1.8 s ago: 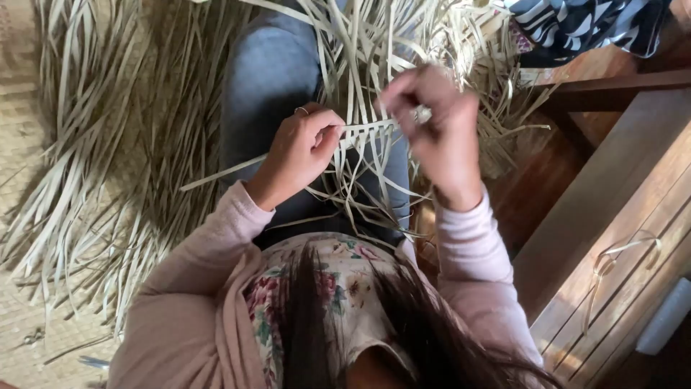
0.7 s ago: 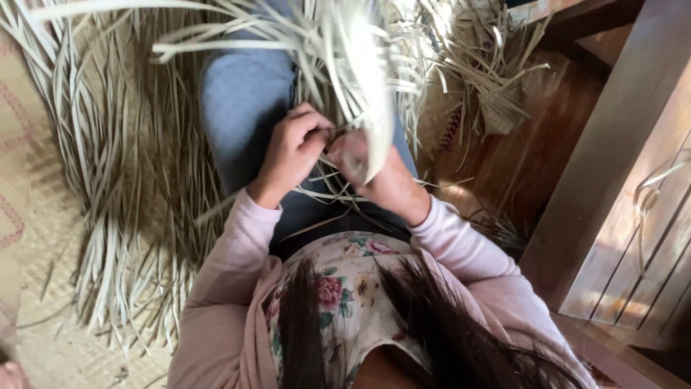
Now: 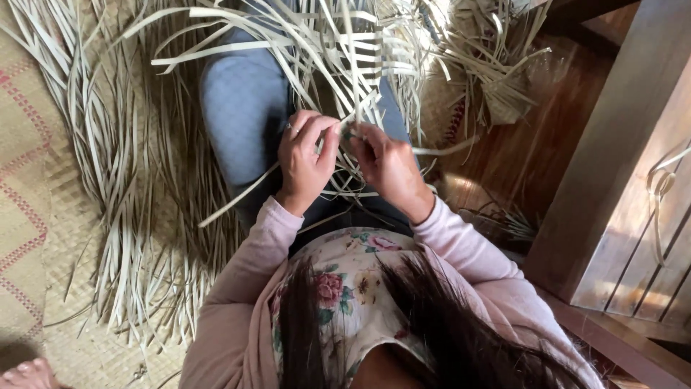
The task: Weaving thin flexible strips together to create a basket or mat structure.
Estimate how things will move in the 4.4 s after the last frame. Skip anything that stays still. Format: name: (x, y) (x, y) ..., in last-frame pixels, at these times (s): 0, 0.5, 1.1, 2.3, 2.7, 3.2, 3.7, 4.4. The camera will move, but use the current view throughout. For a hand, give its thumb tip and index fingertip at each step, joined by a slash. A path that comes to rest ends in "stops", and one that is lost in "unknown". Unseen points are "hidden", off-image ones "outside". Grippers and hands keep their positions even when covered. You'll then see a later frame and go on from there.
partly woven palm-strip piece: (348, 92) (350, 94) (342, 79) (318, 84) (352, 94) (360, 85) (357, 79) (353, 85)
left hand: (338, 125)/(340, 124) (336, 124)/(338, 127) (338, 130)/(342, 128) (323, 131)/(322, 134) (346, 127)/(342, 129) (362, 116)/(357, 121) (355, 117)/(352, 116) (337, 120)/(334, 128)
right hand: (353, 143)/(356, 133) (358, 138)/(374, 137) (348, 140)/(363, 151) (344, 140)/(336, 142) (386, 63)/(384, 67) (358, 100)/(365, 103) (356, 99)/(353, 91) (353, 169)/(353, 160)

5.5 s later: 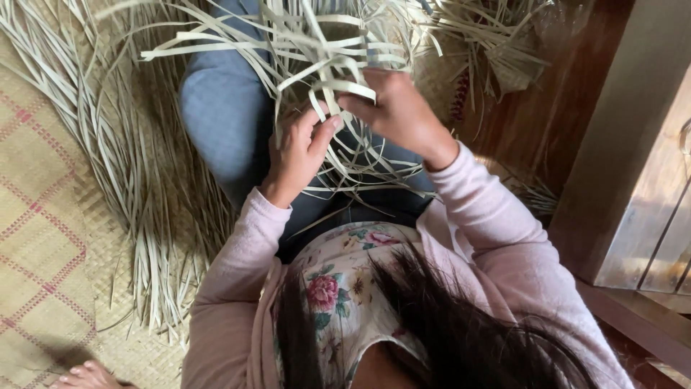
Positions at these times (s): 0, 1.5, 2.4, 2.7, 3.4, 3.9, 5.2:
partly woven palm-strip piece: (333, 86) (341, 89) (347, 85) (346, 87) (353, 90) (346, 86) (350, 91)
left hand: (337, 119)/(337, 113) (344, 126)/(339, 121) (350, 117)/(340, 118) (342, 112)/(336, 116) (350, 110)/(340, 118) (356, 124)/(319, 147) (356, 117)/(340, 132)
right hand: (345, 103)/(335, 85) (366, 93)/(356, 79) (348, 137)/(356, 152) (355, 133)/(378, 138) (355, 132)/(378, 148) (368, 103)/(365, 102) (389, 142)/(401, 129)

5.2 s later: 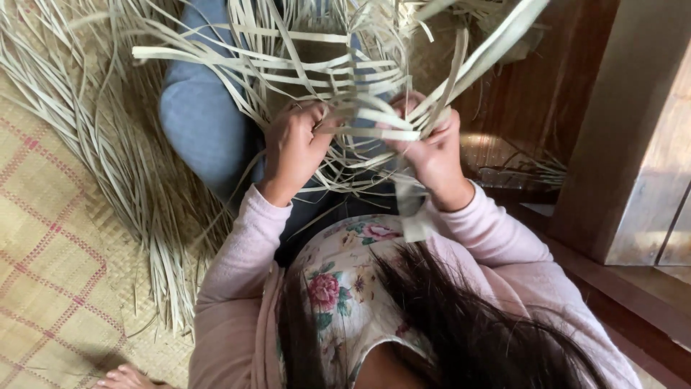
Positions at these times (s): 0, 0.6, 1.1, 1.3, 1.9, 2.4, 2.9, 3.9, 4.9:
partly woven palm-strip piece: (333, 89) (333, 86) (335, 85) (336, 83) (333, 74) (329, 80) (324, 75) (308, 73) (298, 90)
left hand: (342, 115)/(328, 131) (352, 121)/(340, 119) (345, 119)/(335, 130) (344, 121)/(344, 120) (328, 99)/(331, 102) (332, 102)/(332, 102) (334, 93)/(321, 92) (306, 53)/(317, 48) (227, 138)/(255, 138)
right hand: (376, 138)/(388, 123) (364, 122)/(360, 111) (357, 116)/(360, 104) (361, 107)/(357, 93) (360, 123)/(361, 109) (509, 108)/(521, 2) (442, 153)/(444, 161) (332, 124)/(323, 99) (322, 135)/(298, 108)

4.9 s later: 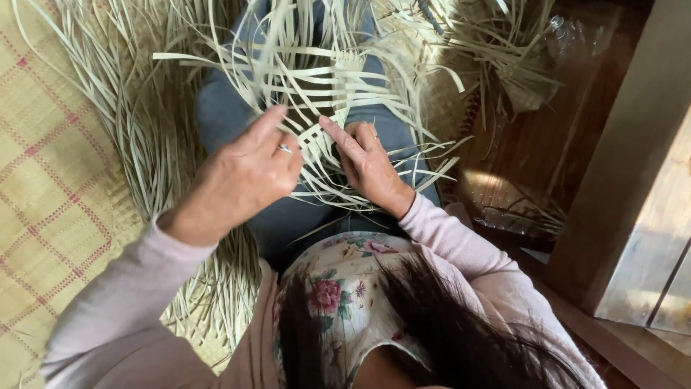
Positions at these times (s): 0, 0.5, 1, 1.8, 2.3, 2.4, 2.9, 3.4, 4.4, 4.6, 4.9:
partly woven palm-strip piece: (326, 103) (311, 115) (313, 118) (318, 116) (317, 117) (317, 118) (323, 119) (326, 116) (334, 117) stops
left hand: (257, 134)/(283, 138) (290, 170)/(279, 144) (283, 165)/(282, 152) (277, 152)/(277, 136) (289, 157)/(290, 157) (290, 161)/(293, 160) (307, 151)/(300, 155) (304, 154)/(306, 161) (321, 158)/(317, 166) (321, 157)/(317, 165) (325, 156)/(324, 162)
right hand: (341, 147)/(324, 118) (331, 149)/(313, 122) (331, 151)/(313, 124) (340, 158)/(324, 124) (336, 157)/(320, 126) (337, 156)/(323, 124) (351, 156)/(357, 112) (353, 144)/(347, 134) (325, 183)/(327, 181) (323, 194)/(325, 191) (336, 169)/(349, 173)

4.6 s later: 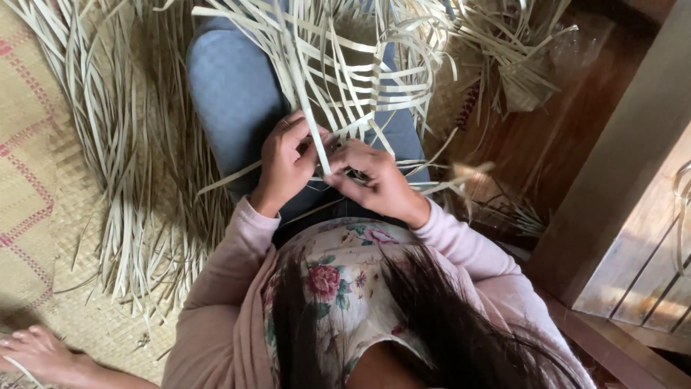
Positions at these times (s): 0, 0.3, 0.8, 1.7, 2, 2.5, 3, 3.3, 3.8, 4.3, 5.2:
partly woven palm-strip piece: (348, 92) (348, 96) (352, 100) (354, 92) (353, 93) (359, 94) (358, 90) (354, 87) (359, 92) (363, 96) (362, 97)
left hand: (327, 136)/(322, 144) (332, 135)/(330, 142) (333, 132)/(334, 136) (342, 134)/(339, 144) (340, 136)/(338, 141) (346, 130)/(342, 134) (356, 136)/(347, 141) (350, 126)/(349, 137) (356, 124)/(343, 130) (361, 134)/(352, 135) (354, 132)/(347, 137)
right hand: (329, 176)/(332, 173) (345, 151)/(359, 155) (345, 157)/(344, 158) (345, 127)/(344, 127) (343, 159)/(342, 151) (352, 150)/(361, 161) (370, 127)/(371, 107) (354, 136)/(358, 127) (373, 142)/(371, 134) (378, 138)/(373, 135) (387, 147)/(397, 138)

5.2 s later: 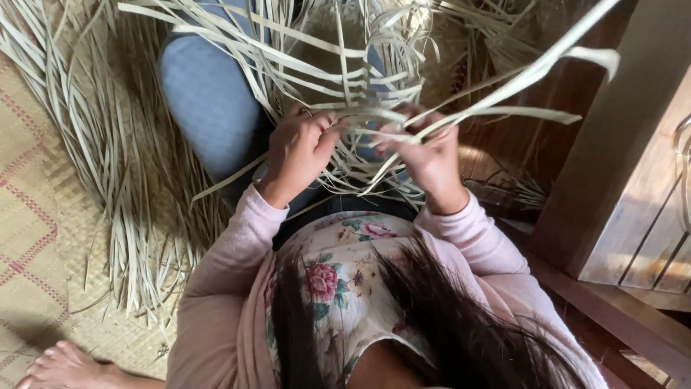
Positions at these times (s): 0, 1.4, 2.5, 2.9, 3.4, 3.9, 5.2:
partly woven palm-strip piece: (343, 92) (353, 88) (357, 81) (350, 81) (348, 80) (347, 79) (329, 94)
left hand: (340, 128)/(333, 133) (352, 117)/(337, 142) (356, 121)/(348, 135) (350, 107)/(347, 117) (355, 99)/(332, 119) (357, 103)/(339, 123) (272, 137)/(274, 140)
right hand: (372, 142)/(382, 131) (355, 119)/(364, 105) (367, 120)/(370, 129) (525, 71)/(544, 23) (363, 135)/(357, 130) (377, 117)/(380, 121) (311, 153)/(325, 143)

